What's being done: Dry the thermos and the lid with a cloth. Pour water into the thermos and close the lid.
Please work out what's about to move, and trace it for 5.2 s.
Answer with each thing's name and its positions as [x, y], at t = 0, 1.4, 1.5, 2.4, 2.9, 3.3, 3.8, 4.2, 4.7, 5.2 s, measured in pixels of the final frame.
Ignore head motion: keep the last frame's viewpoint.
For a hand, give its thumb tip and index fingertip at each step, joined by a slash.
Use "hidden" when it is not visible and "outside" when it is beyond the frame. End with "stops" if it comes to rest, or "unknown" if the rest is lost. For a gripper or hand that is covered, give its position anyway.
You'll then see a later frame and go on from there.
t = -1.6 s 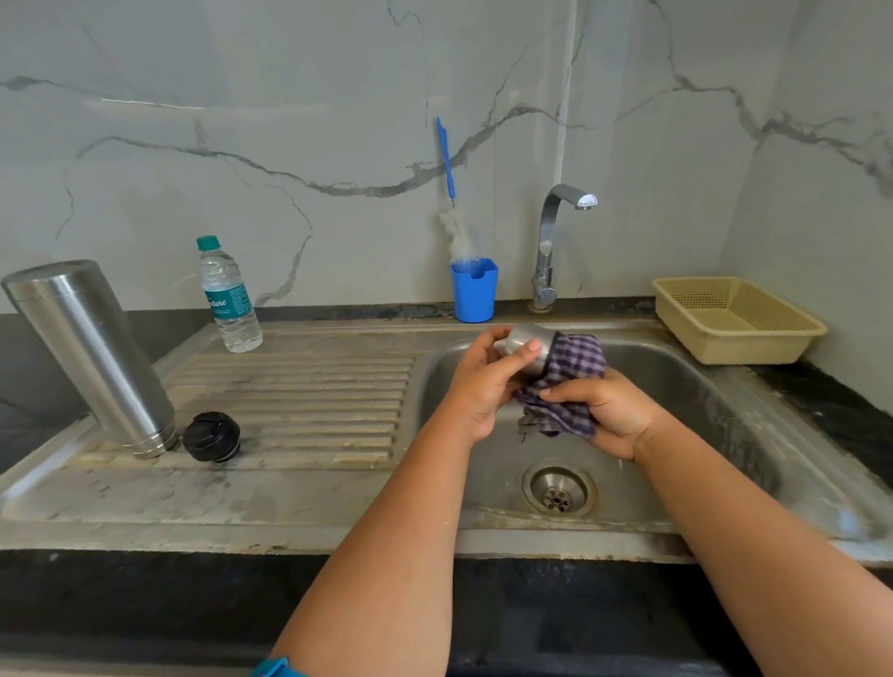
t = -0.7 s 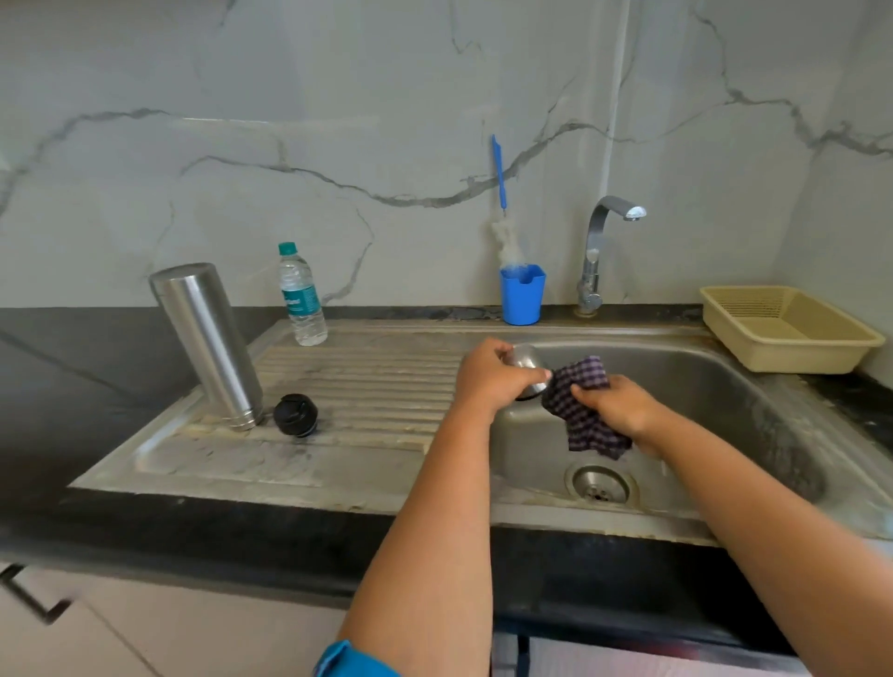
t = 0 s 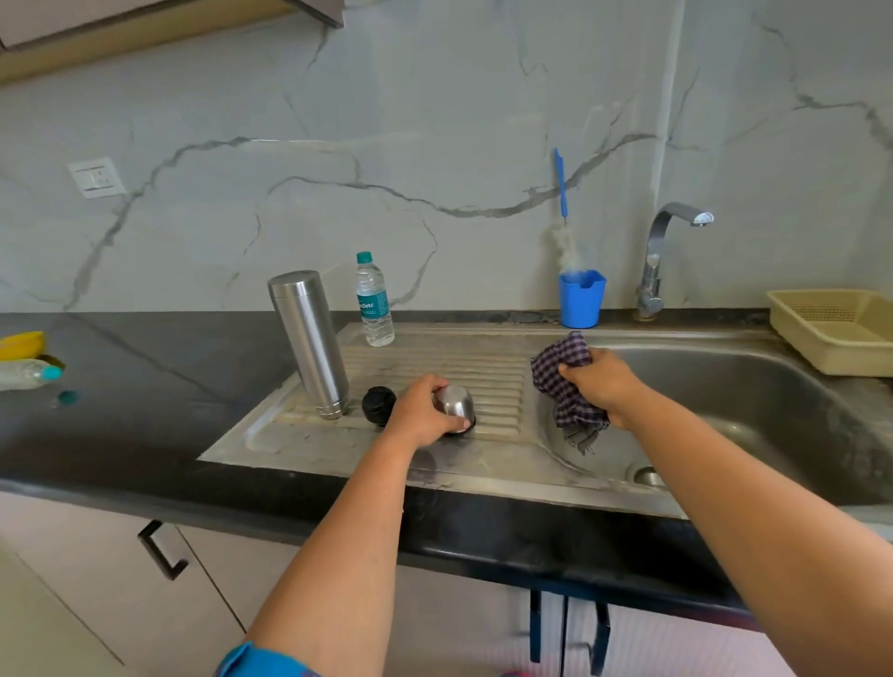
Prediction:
purple checkered cloth: [569, 387] [779, 424] [774, 403] [862, 327] stops
tall steel thermos: [310, 345] [310, 345] [310, 345] [310, 345] [310, 345] [310, 345] [310, 345] [310, 345] [308, 343] [376, 313]
left hand: [467, 427]/[447, 385] [736, 374]/[740, 365] [734, 358]/[732, 345] [808, 309]/[827, 315] [642, 341]/[625, 337] [319, 405]/[319, 387] [261, 346]/[265, 351] [272, 341]/[267, 347] [271, 323]/[281, 333] [340, 271]/[347, 297]
right hand: [560, 361]/[565, 360] [791, 412]/[784, 386] [796, 400]/[779, 379] outside/[864, 326] [697, 310]/[720, 328] [433, 375]/[439, 373] [344, 317]/[350, 318] [351, 320]/[358, 324] [321, 307]/[322, 322] [392, 258]/[393, 286]

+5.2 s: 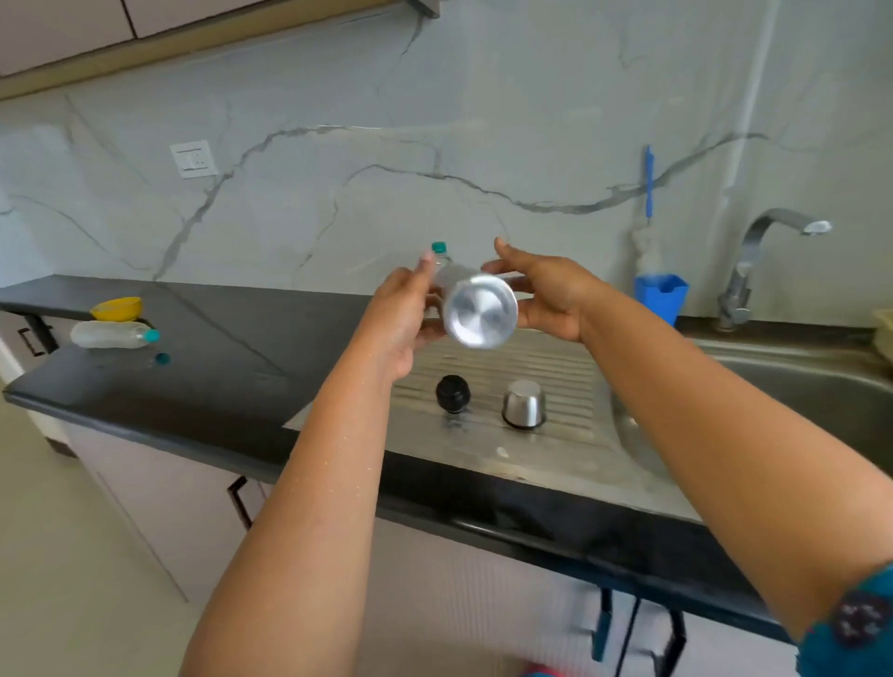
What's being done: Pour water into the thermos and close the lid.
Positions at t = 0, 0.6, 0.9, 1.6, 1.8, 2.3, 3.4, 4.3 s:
tall steel thermos: [474, 304] [633, 359] [630, 380] [620, 386] [632, 364] stops
plastic water bottle with teal label: [441, 268] [441, 268] [441, 268] [441, 268] [441, 268] [441, 268] [438, 284] [415, 315]
teal bottle cap: [438, 247] [438, 247] [438, 247] [438, 247] [438, 247] [438, 247] [441, 251] [420, 236]
left hand: [446, 262]/[448, 287] [623, 402]/[608, 331] [619, 419]/[605, 352] [572, 417]/[564, 354] [500, 408]/[488, 360] [337, 390]/[329, 365] [438, 284]/[432, 267] [421, 294]/[406, 257]
right hand: [497, 252]/[491, 280] [634, 407]/[647, 336] [632, 424]/[645, 350] [622, 409]/[662, 354] [638, 395]/[671, 380] [362, 393]/[373, 379] [438, 266]/[450, 260] [412, 260]/[432, 245]

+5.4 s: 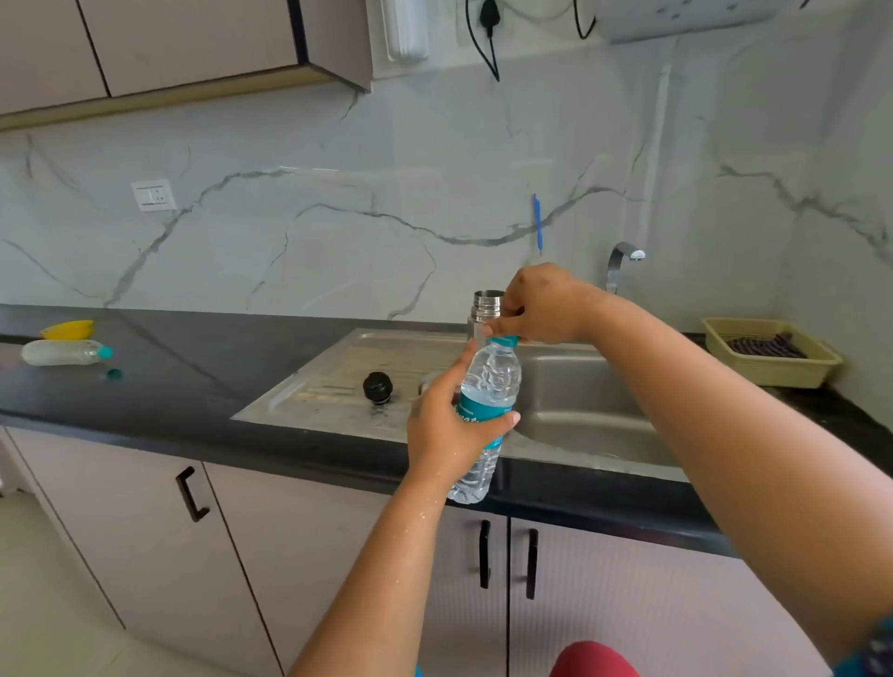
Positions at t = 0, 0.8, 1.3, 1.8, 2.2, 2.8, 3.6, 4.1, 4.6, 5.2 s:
plastic water bottle with teal label: [483, 419] [469, 413] [464, 412] [471, 412] [509, 388] [568, 313] [550, 289] [557, 285] [562, 278] [562, 279]
teal bottle cap: [505, 339] [484, 341] [561, 428] [572, 466] stops
left hand: [518, 415]/[479, 347] [496, 416]/[463, 355] [488, 418]/[457, 358] [493, 414]/[465, 360] [538, 381]/[508, 323] [506, 394]/[458, 358] [498, 397]/[473, 364] [498, 398]/[473, 364] [497, 398]/[474, 370] [495, 419]/[474, 397]
right hand: [481, 323]/[525, 330] [475, 333]/[475, 326] [561, 437]/[576, 429] [544, 449]/[562, 412] [489, 410]/[508, 358] [552, 331]/[562, 292] [546, 322]/[540, 274] [561, 317]/[546, 269] [565, 311]/[551, 260] [565, 312]/[549, 260]

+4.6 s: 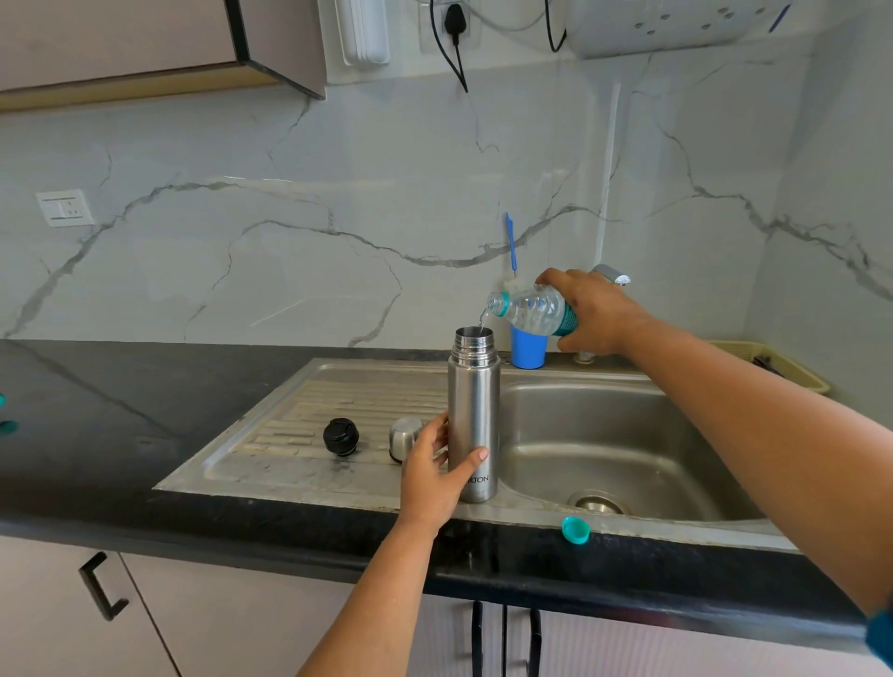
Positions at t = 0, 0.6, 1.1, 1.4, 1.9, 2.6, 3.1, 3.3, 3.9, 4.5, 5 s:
left hand: [485, 453]/[456, 418] [483, 477]/[457, 450] [482, 476]/[459, 450] [480, 473]/[455, 447] [487, 470]/[444, 434] [485, 418]/[446, 381] [488, 440]/[444, 400] stops
right hand: [558, 348]/[540, 290] [557, 350]/[538, 290] [558, 350]/[538, 291] [560, 348]/[540, 290] [561, 346]/[539, 290] [563, 342]/[540, 287] [562, 344]/[536, 288] [562, 344]/[537, 289] [564, 339]/[540, 284] [568, 335]/[542, 281] [565, 331]/[540, 276]

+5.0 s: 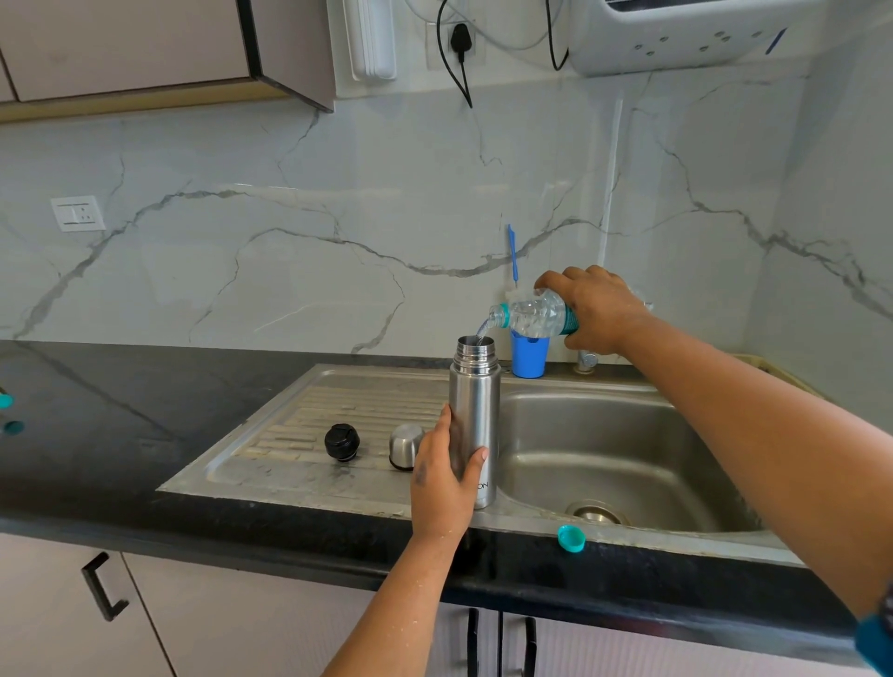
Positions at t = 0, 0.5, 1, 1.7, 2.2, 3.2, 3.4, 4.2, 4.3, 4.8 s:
plastic water bottle with teal label: [564, 314] [562, 309] [566, 308] [570, 302] [568, 298] [567, 295] [564, 293] [557, 279] [552, 275] [536, 261]
right hand: [563, 341]/[539, 287] [563, 337]/[539, 283] [566, 335]/[539, 281] [570, 328]/[542, 277] [570, 323]/[537, 271] [571, 319]/[535, 271] [569, 315]/[531, 270] [571, 293]/[520, 261] [568, 286]/[516, 260] [543, 262]/[496, 250]

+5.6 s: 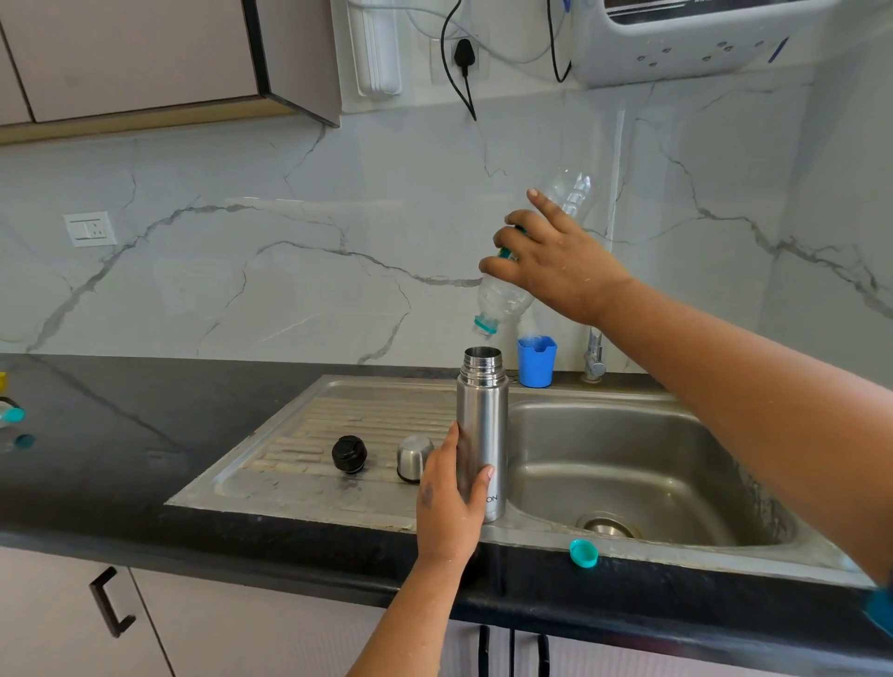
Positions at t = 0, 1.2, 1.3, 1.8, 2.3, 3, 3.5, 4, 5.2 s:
plastic water bottle with teal label: [530, 255] [537, 496] [526, 499] [496, 507] [493, 521] [488, 535] [418, 543] [227, 522] [332, 355]
teal bottle cap: [583, 553] [583, 553] [583, 553] [589, 507] [536, 425] [536, 435] [468, 469] [205, 418] [335, 324]
left hand: [493, 467]/[456, 422] [557, 573]/[526, 509] [545, 576]/[517, 517] [516, 585]/[487, 528] [501, 597]/[478, 536] [486, 618]/[473, 555] [420, 627]/[398, 547] [263, 590]/[221, 517] [322, 370]/[322, 358]
right hand: [537, 268]/[494, 260] [544, 475]/[537, 459] [565, 454]/[543, 464] [567, 501]/[563, 487] [542, 424]/[527, 405] [524, 421]/[529, 441] [459, 462]/[467, 461] [314, 511]/[312, 481] [336, 389]/[348, 363]

